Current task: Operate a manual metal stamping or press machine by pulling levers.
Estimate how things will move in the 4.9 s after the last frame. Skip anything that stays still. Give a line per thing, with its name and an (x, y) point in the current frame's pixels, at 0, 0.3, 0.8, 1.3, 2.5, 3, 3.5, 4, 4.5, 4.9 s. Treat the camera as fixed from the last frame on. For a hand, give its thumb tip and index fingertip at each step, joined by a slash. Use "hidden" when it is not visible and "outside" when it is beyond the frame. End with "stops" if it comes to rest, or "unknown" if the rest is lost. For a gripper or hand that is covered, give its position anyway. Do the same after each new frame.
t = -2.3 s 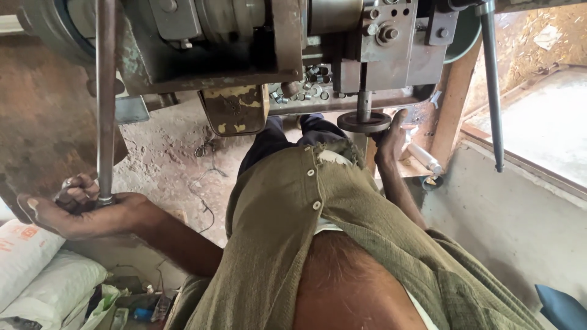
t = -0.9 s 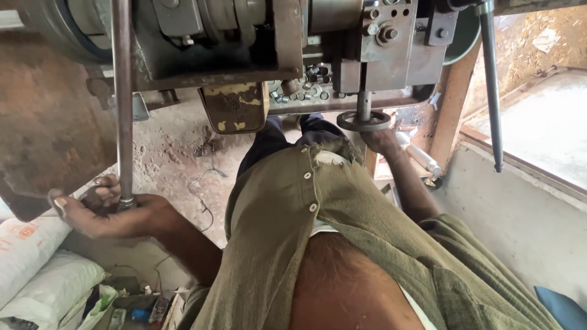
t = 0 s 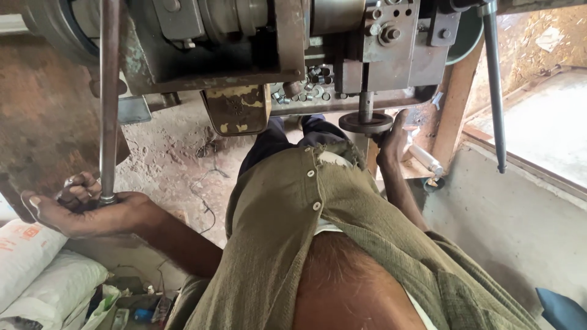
long shiny steel lever: (109, 96) (108, 94) (109, 94) (117, 96) (114, 95) (112, 97) (110, 94) (112, 95) (124, 56) (134, 68)
round metal handwheel: (366, 122) (366, 119) (365, 119) (363, 120) (368, 120) (367, 121) (366, 117) (341, 125) stops
left hand: (59, 217)/(33, 190) (50, 214)/(33, 186) (51, 212)/(42, 188) (54, 209)/(44, 181) (58, 214)/(34, 191) (46, 210)/(32, 187) (48, 204)/(33, 181) (88, 179)/(58, 186) (56, 68)/(48, 54) (75, 69)/(76, 59)
right hand: (407, 113)/(376, 119) (411, 110)/(376, 116) (356, 124)/(360, 116) (350, 126)/(347, 120) (414, 111)/(379, 119) (413, 114)/(379, 119) (380, 126)/(376, 127) (377, 131)/(388, 135) (368, 159)/(374, 150) (393, 130)/(397, 121)

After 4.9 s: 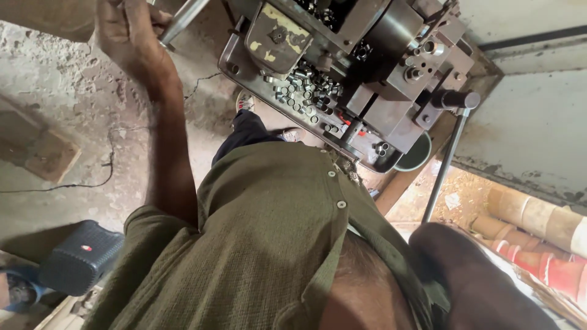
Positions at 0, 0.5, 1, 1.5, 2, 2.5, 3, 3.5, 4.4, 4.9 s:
long shiny steel lever: (185, 18) (176, 29) (182, 40) (179, 48) (145, 75) (162, 85) (176, 73) (198, 36) (205, 14) (203, 12)
round metal handwheel: (341, 146) (341, 146) (341, 146) (341, 146) (341, 146) (356, 126) (376, 131) (390, 122) (397, 127) (394, 134)
left hand: outside (128, 9)/(138, 15) (128, 29)/(135, 25) (119, 41)/(115, 28) (88, 104)/(80, 93) (99, 167)/(105, 148) (102, 181)/(90, 150) (121, 141)/(110, 124) (116, 120)/(102, 91) (102, 112)/(90, 83)
right hand: (388, 157)/(392, 151) (414, 146)/(418, 138) (425, 137)/(432, 127) (410, 134)/(424, 118) (417, 131)/(439, 113) (386, 141)/(385, 130) (388, 142)/(389, 133) (369, 126)/(363, 124) (405, 136)/(388, 144) (435, 139)/(408, 151)

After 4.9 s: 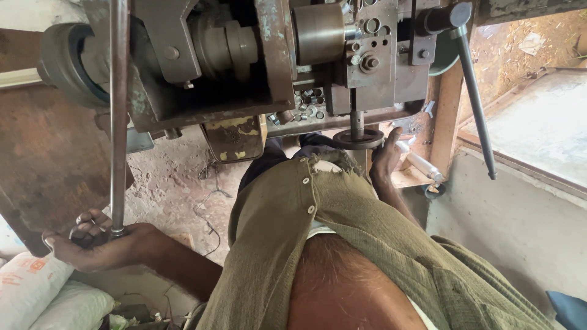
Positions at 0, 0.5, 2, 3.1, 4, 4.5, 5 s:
long shiny steel lever: (118, 121) (115, 118) (106, 117) (111, 123) (116, 122) (117, 117) (118, 122)
left hand: (58, 251)/(46, 227) (52, 249)/(40, 224) (68, 238)/(23, 242) (47, 252)/(30, 227) (50, 247)/(43, 220) (32, 250)/(32, 224) (50, 250)/(34, 224)
right hand: (402, 130)/(381, 148) (400, 133)/(374, 150) (340, 155)/(333, 150) (394, 136)/(365, 144) (355, 159)/(344, 162) (337, 157)/(335, 146) (359, 151)/(347, 145)

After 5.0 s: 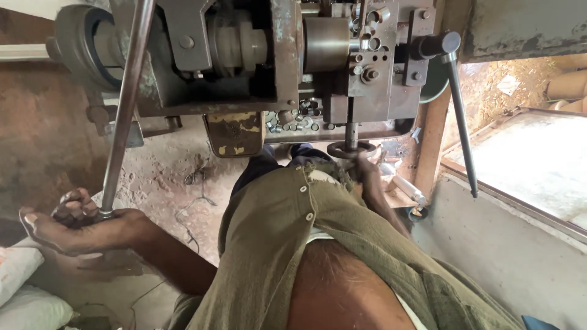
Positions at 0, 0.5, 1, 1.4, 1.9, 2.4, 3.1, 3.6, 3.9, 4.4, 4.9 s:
left hand: (45, 230)/(30, 203) (36, 223)/(29, 197) (37, 222)/(27, 199) (42, 220)/(36, 195) (88, 205)/(66, 212) (73, 210)/(38, 215) (41, 231)/(26, 200) (42, 228)/(28, 201) (42, 229)/(30, 198) (80, 216)/(60, 208) (32, 226)/(25, 199)
right hand: (358, 155)/(347, 149) (391, 139)/(361, 146) (328, 152)/(336, 141) (336, 166)/(335, 157) (326, 165)/(320, 150) (351, 150)/(347, 151) (391, 141)/(360, 145) (372, 148)/(358, 160) (344, 152)/(340, 154) (346, 157)/(331, 150) (348, 155)/(343, 149)

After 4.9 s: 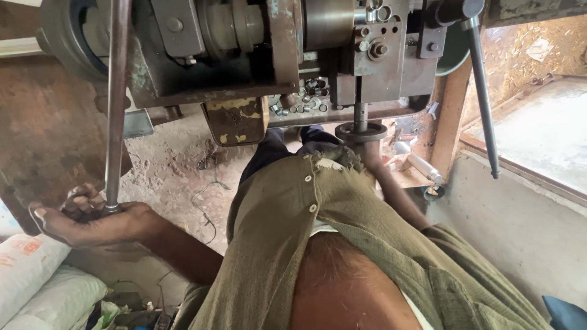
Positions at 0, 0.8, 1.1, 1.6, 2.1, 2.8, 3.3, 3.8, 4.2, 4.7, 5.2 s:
long shiny steel lever: (116, 103) (117, 104) (116, 104) (123, 104) (122, 104) (139, 104) (160, 107) (133, 99) (127, 96) stops
left hand: (48, 223)/(40, 196) (51, 223)/(39, 198) (53, 222)/(40, 196) (53, 218)/(43, 194) (68, 223)/(52, 197) (105, 211)/(83, 206) (150, 209)/(130, 212) (96, 214)/(65, 213) (60, 220)/(46, 207) stops
right hand: (361, 136)/(355, 130) (405, 123)/(373, 129) (406, 121)/(372, 128) (360, 137)/(359, 140) (349, 138)/(342, 137) (350, 137)/(341, 130) (345, 141)/(340, 130) (341, 146)/(331, 135) (372, 134)/(367, 133) (409, 125)/(381, 127) (410, 123)/(387, 145)

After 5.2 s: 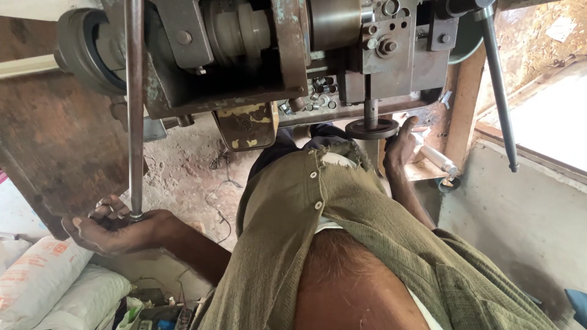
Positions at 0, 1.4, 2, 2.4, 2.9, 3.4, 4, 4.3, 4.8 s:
long shiny steel lever: (135, 107) (133, 108) (138, 109) (154, 114) (135, 108) (134, 107) (133, 110) stops
left hand: (78, 227)/(66, 210) (78, 223)/(64, 208) (92, 225)/(77, 202) (113, 215)/(106, 203) (80, 230)/(66, 211) (77, 224)/(64, 210) (83, 228)/(78, 210) (85, 230)/(84, 211) (88, 234)/(78, 213)
right hand: (417, 120)/(395, 144) (405, 122)/(378, 134) (358, 147)/(353, 145) (360, 134)/(356, 135) (354, 144)/(353, 137) (351, 143)/(347, 133) (397, 128)/(372, 140) (402, 125)/(378, 127) (413, 125)/(384, 138)

